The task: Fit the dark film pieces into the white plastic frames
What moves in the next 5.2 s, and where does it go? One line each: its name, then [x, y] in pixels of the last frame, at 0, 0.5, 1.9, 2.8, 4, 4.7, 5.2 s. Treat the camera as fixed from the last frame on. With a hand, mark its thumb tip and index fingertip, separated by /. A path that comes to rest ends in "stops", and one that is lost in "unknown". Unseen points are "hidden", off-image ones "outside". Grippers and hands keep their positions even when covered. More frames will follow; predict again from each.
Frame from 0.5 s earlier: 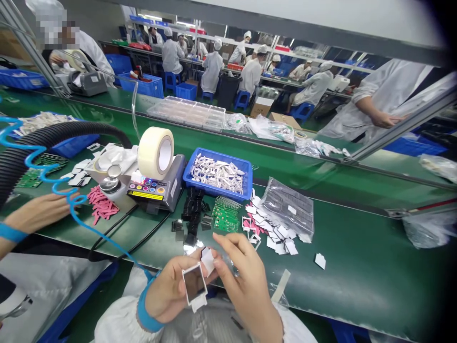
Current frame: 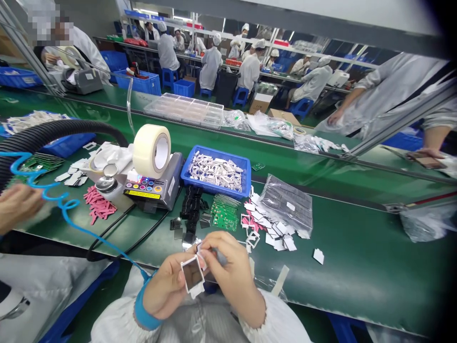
white plastic frame with dark film fitted: [193, 275] [185, 283] [203, 302] [209, 289] [200, 277] [194, 268] [99, 286]
white backing sheet: [201, 255] [201, 258] [204, 301] [209, 290] [200, 279] [193, 269] hidden
pink rubber strip: hidden hidden hidden [249, 217] [201, 260] [204, 262] hidden
left hand: [184, 274]/[202, 267] [173, 278]/[196, 272] [204, 280]/[216, 294] [204, 280]/[221, 280] [197, 267]/[211, 275] [193, 281]/[200, 248] [110, 288]/[115, 272]
right hand: [204, 249]/[200, 254] [214, 258]/[213, 263] [216, 314]/[204, 306] [255, 225]/[251, 228] [217, 264]/[205, 265] [198, 279]/[194, 260] [142, 238]/[148, 232]

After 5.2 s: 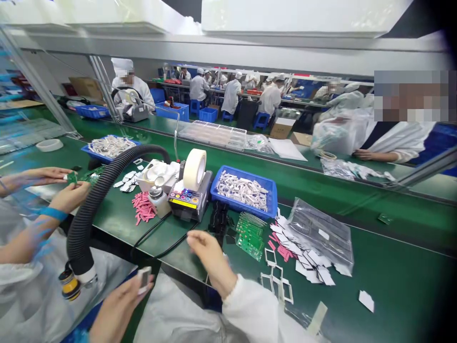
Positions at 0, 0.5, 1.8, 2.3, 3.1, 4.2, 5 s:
white plastic frame with dark film fitted: [145, 278] hidden [229, 264] [203, 246] [223, 265] hidden hidden
piece of clear tape: hidden [185, 216] [235, 253] hidden hidden hidden hidden
green circuit board: hidden hidden hidden hidden [276, 240] [248, 257] [285, 185]
right hand: [185, 239]/[187, 236] [190, 213]/[189, 218] [236, 255]/[238, 264] [205, 285]/[204, 247] [265, 256]/[267, 254] [239, 303]/[229, 270] [286, 186]/[289, 185]

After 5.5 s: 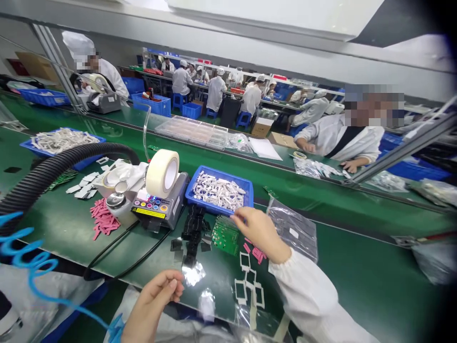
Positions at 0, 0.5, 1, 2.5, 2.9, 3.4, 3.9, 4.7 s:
white plastic frame: [234, 218] [238, 261] [179, 307] outside outside outside outside [173, 321]
dark film piece: hidden hidden hidden outside [184, 334] [213, 337] [209, 324] [195, 298]
left hand: [177, 277]/[182, 280] [203, 303]/[207, 299] [179, 329]/outside outside/[111, 320] outside outside outside [172, 297]/[188, 299]
right hand: [235, 217]/[238, 222] [242, 273]/[239, 273] [183, 307]/[181, 300] outside/[100, 332] [184, 336]/[190, 296] [227, 314]/[223, 327] [219, 302]/[217, 314] [189, 333]/[191, 280]

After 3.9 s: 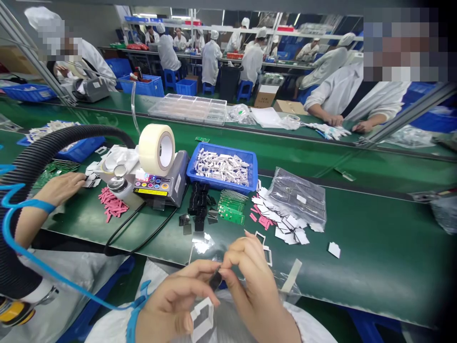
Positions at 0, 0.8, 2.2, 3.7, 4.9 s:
white plastic frame: [202, 319] [181, 279] [189, 317] [182, 266] [195, 256]
dark film piece: [216, 280] [201, 260] [203, 282] [207, 254] [195, 258]
left hand: [194, 322]/[218, 305] [178, 261]/[194, 261] [175, 321]/[206, 318] [180, 247]/[193, 253] [188, 250]/[200, 242]
right hand: [225, 262]/[224, 272] [198, 288]/[196, 246] [212, 270]/[213, 274] [216, 267]/[211, 239] [190, 299]/[198, 243]

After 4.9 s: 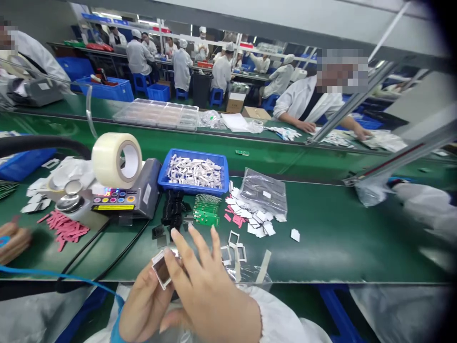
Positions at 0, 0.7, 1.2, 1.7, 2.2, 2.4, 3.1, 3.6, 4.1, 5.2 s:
white plastic frame: [164, 269] [178, 267] [176, 268] [169, 299] [164, 301] [168, 304] [147, 279] [158, 292] [167, 263] [184, 262]
dark film piece: [164, 271] [178, 267] [176, 268] [169, 299] [164, 300] [168, 303] [147, 279] [158, 292] [166, 264] hidden
white backing sheet: hidden [234, 204] [235, 202] [191, 276] [174, 267] [180, 272] [161, 257] [175, 260] [176, 258] [184, 261]
left hand: [156, 264]/[170, 253] [168, 259]/[182, 253] [166, 262]/[180, 254] [161, 286]/[187, 283] [155, 294]/[177, 286] [158, 296]/[180, 288] [137, 271]/[157, 267] [145, 284]/[173, 282] [155, 264]/[175, 246] [173, 253]/[185, 247]
right hand: [157, 317]/[164, 255] [235, 210]/[235, 211] [238, 209]/[234, 202] [198, 273]/[194, 277] [184, 268]/[170, 266] [183, 262]/[174, 256] [197, 256]/[195, 265] [186, 248]/[178, 267] [185, 270]/[178, 265] [228, 214]/[228, 219]

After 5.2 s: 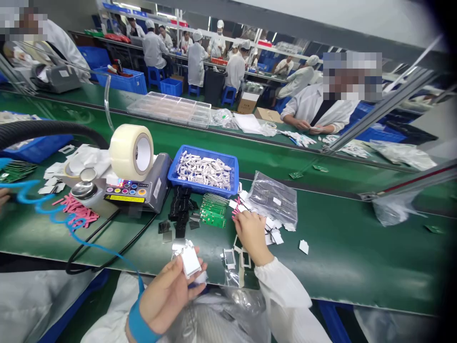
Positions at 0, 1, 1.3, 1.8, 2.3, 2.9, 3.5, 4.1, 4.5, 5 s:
white plastic frame: [191, 262] [179, 265] [167, 258] [165, 270] [108, 296] [128, 284] [153, 268] [161, 266] [162, 264] [169, 292]
white backing sheet: [191, 261] [179, 265] [166, 258] [165, 270] hidden hidden hidden hidden hidden hidden
pink rubber strip: [235, 213] [181, 279] [171, 269] [176, 275] hidden hidden hidden hidden hidden hidden
piece of clear tape: hidden hidden hidden hidden hidden [128, 213] [157, 290] [171, 254] hidden hidden
left hand: [181, 252]/[193, 247] [174, 258]/[187, 252] [160, 252]/[176, 243] [159, 276]/[166, 246] [92, 307]/[103, 288] unknown
right hand: [236, 217]/[235, 223] [193, 263]/[189, 273] [176, 270]/[176, 266] [170, 281]/[173, 271] [114, 292]/[122, 274] [131, 204]/[137, 211] [149, 289]/[154, 303] [173, 255]/[172, 267] [176, 249]/[173, 243] [175, 295]/[162, 283]

